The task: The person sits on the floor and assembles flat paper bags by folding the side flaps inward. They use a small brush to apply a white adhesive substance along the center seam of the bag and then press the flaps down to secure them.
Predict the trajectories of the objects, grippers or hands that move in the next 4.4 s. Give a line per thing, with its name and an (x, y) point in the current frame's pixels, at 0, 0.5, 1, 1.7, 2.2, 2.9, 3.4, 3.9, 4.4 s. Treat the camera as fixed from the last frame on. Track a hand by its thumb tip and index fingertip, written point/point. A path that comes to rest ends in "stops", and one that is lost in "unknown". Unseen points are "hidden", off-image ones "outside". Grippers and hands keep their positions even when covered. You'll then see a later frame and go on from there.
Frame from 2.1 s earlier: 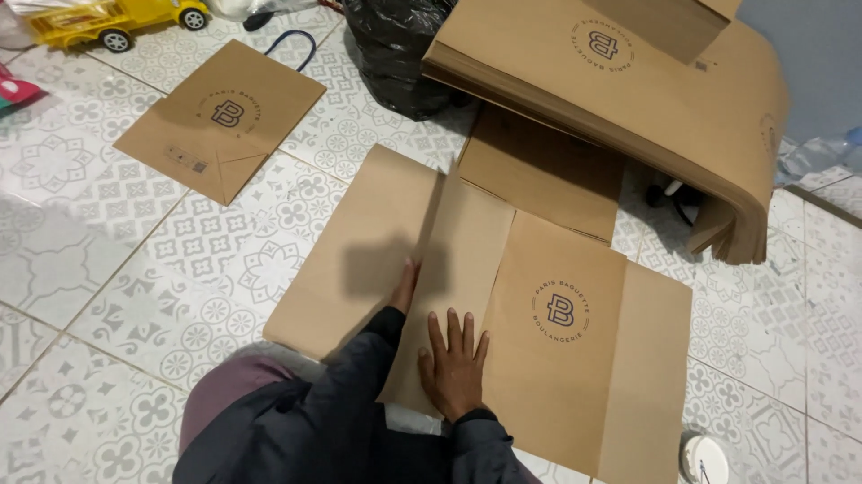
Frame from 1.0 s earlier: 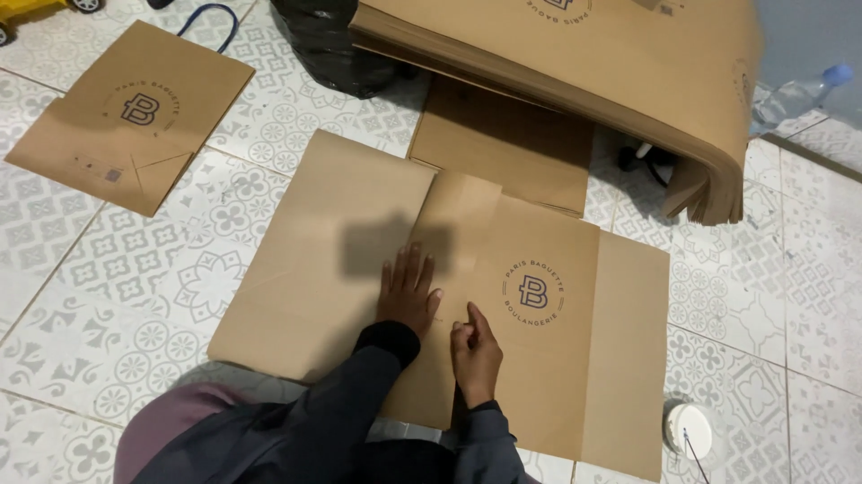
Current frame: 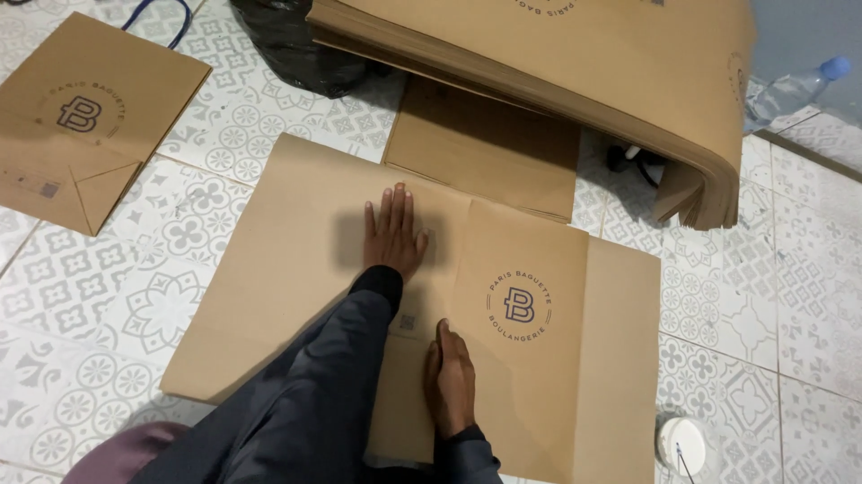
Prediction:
unfinished brown paper bag with logo: (475, 329) (475, 330) (474, 336) (472, 338) (471, 337) (464, 310) (469, 326) stops
left hand: (426, 232)/(409, 192) (422, 237)/(408, 196) (392, 349)/(382, 307) (351, 417)/(352, 378) (360, 419)/(358, 378) (375, 417)/(361, 393) (355, 405)/(349, 386) (333, 414)/(335, 375) (362, 449)/(359, 380)
right hand: (436, 345)/(437, 323) (434, 342)/(432, 332) (426, 349)/(443, 322) (415, 365)/(438, 338) (357, 382)/(356, 353) (385, 200)/(395, 180) (367, 360)/(363, 324) (608, 448)/(615, 427) outside/(692, 479)

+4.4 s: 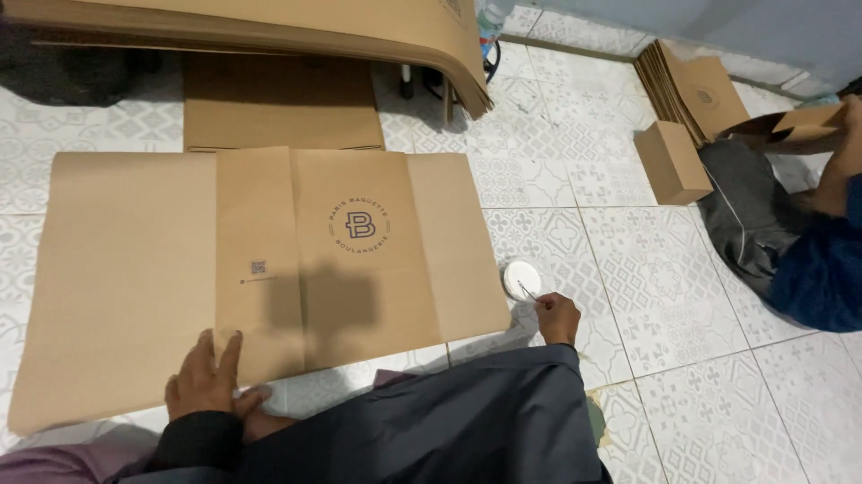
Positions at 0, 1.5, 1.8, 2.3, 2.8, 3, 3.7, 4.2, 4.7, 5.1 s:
unfinished brown paper bag with logo: (321, 258) (286, 252) stops
small thin glue brush: (531, 293) (475, 220) (327, 174) (293, 153) (299, 178) (297, 188) (288, 150) (293, 172) (289, 206) (293, 231)
left hand: (267, 392)/(236, 336) (183, 351)/(93, 320) (235, 327)/(231, 294) (290, 324)/(256, 289) (299, 341)/(277, 293) (298, 339)/(277, 293) (293, 336)/(274, 290) (297, 336)/(277, 290) stops
right hand: (537, 303)/(536, 300) (482, 238)/(481, 231) (336, 184)/(335, 181) (307, 153)/(301, 154) (312, 175)/(303, 174) (312, 183)/(305, 183) (307, 146)/(291, 147) (310, 169)/(296, 172) (305, 207)/(294, 203) (311, 238)/(294, 226)

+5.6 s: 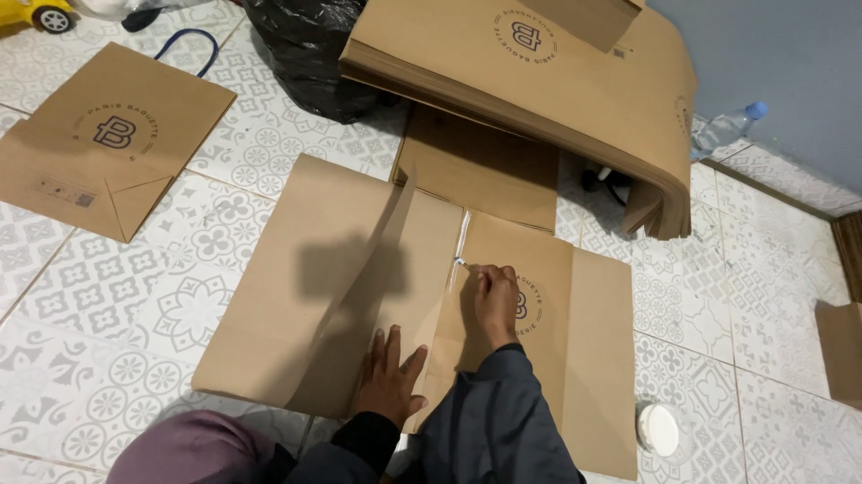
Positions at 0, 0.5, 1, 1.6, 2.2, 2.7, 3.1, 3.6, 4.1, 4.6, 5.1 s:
small thin glue brush: (467, 265) (460, 286) (455, 305) (454, 320) (491, 339) (505, 348) (647, 372) (633, 355) (668, 317) (669, 312) (660, 314)
right hand: (487, 275)/(476, 266) (479, 298)/(469, 290) (472, 320)/(464, 313) (470, 335)/(460, 330) (507, 357)/(500, 354) (513, 366)/(509, 354) (651, 391)/(642, 395) (636, 374)/(628, 373) (672, 330)/(669, 325) stops

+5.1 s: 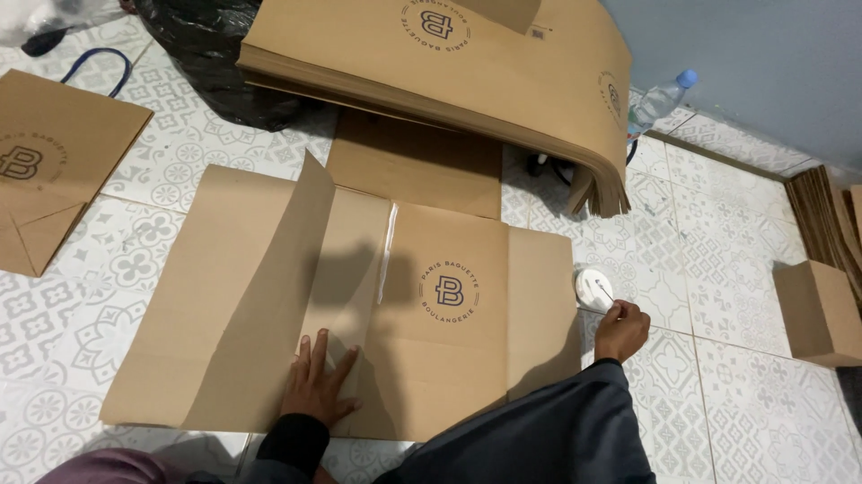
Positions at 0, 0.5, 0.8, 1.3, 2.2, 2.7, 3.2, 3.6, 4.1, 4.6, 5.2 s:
unfinished brown paper bag with logo: (376, 309) (376, 309) (376, 311) (375, 315) (361, 319) (361, 323) (365, 318) stops
small thin glue brush: (606, 293) (605, 300) (602, 306) (616, 302) (382, 306) (373, 342) (382, 297) (373, 344) (385, 311) (376, 369) (376, 356)
left hand: (357, 406)/(354, 351) (356, 405)/(354, 350) (355, 407)/(355, 352) (360, 406)/(356, 350) (345, 417)/(344, 355) (345, 418)/(345, 354) (348, 415)/(346, 353) (348, 415)/(346, 352) (353, 415)/(348, 351) (353, 412)/(348, 350) (350, 426)/(347, 355)
right hand: (621, 306)/(620, 301) (620, 311)/(613, 307) (615, 325)/(606, 318) (613, 314)/(620, 327) (402, 307)/(397, 305) (394, 338)/(387, 340) (404, 298)/(398, 299) (396, 343)/(388, 342) (406, 313)/(401, 311) (397, 369)/(391, 367) (396, 363)/(389, 360)

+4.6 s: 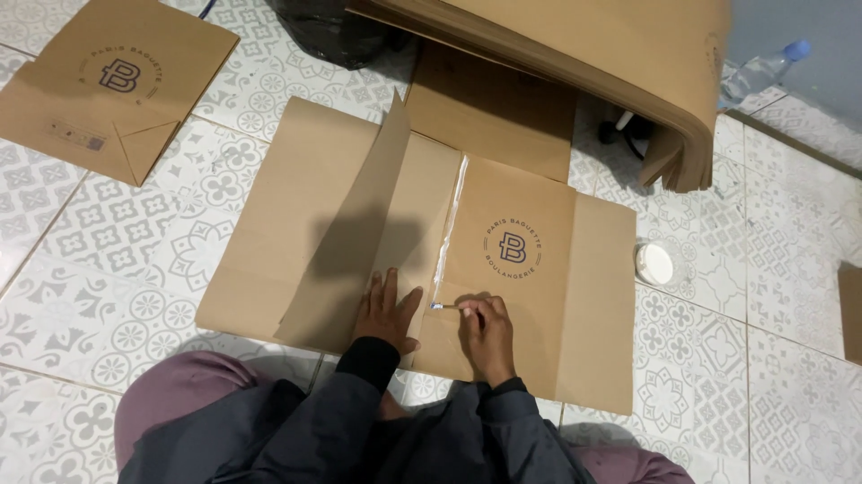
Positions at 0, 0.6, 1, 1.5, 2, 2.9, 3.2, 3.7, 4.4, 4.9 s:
small thin glue brush: (447, 307) (449, 294) (443, 319) (446, 279) (436, 338) (440, 322) (434, 355) (436, 349) (433, 359) (433, 360)
left hand: (418, 345)/(417, 288) (417, 356)/(416, 292) (417, 356)/(417, 292) (417, 358)/(416, 293) (413, 359)/(417, 293) (416, 364)/(418, 294) (412, 367)/(419, 294) stops
right hand: (468, 308)/(461, 306) (468, 302)/(461, 299) (464, 323)/(455, 321) (466, 283)/(461, 283) (456, 351)/(447, 345) (461, 331)/(457, 332) (455, 365)/(449, 362) (457, 358)/(451, 352) (454, 364)/(465, 379) (456, 368)/(446, 363)

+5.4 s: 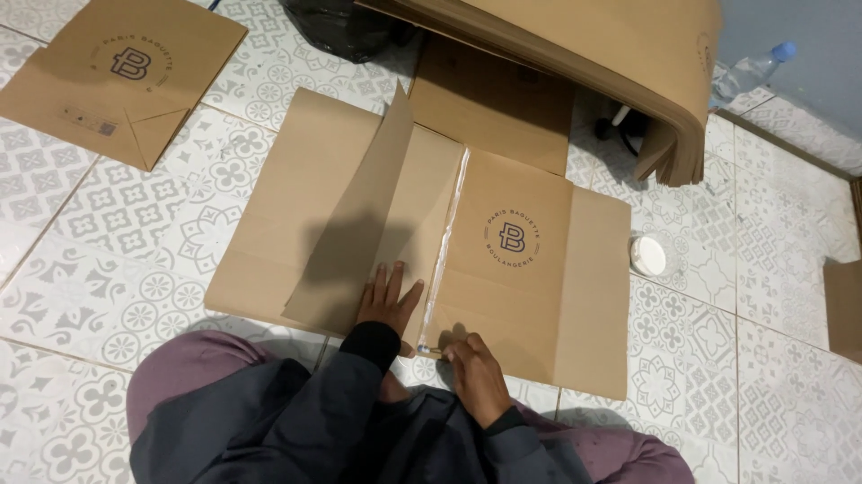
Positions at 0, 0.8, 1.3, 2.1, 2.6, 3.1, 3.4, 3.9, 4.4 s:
small thin glue brush: (432, 350) (441, 322) (434, 348) (651, 264) (652, 263) (687, 263) (524, 297) (438, 325) (436, 324)
right hand: (457, 354)/(447, 357) (462, 322)/(468, 337) (458, 363)/(452, 361) (662, 272)/(663, 273) (664, 274)/(665, 272) (687, 281)/(683, 284) (542, 306)/(537, 305) (459, 329)/(452, 326) (455, 327)/(449, 324)

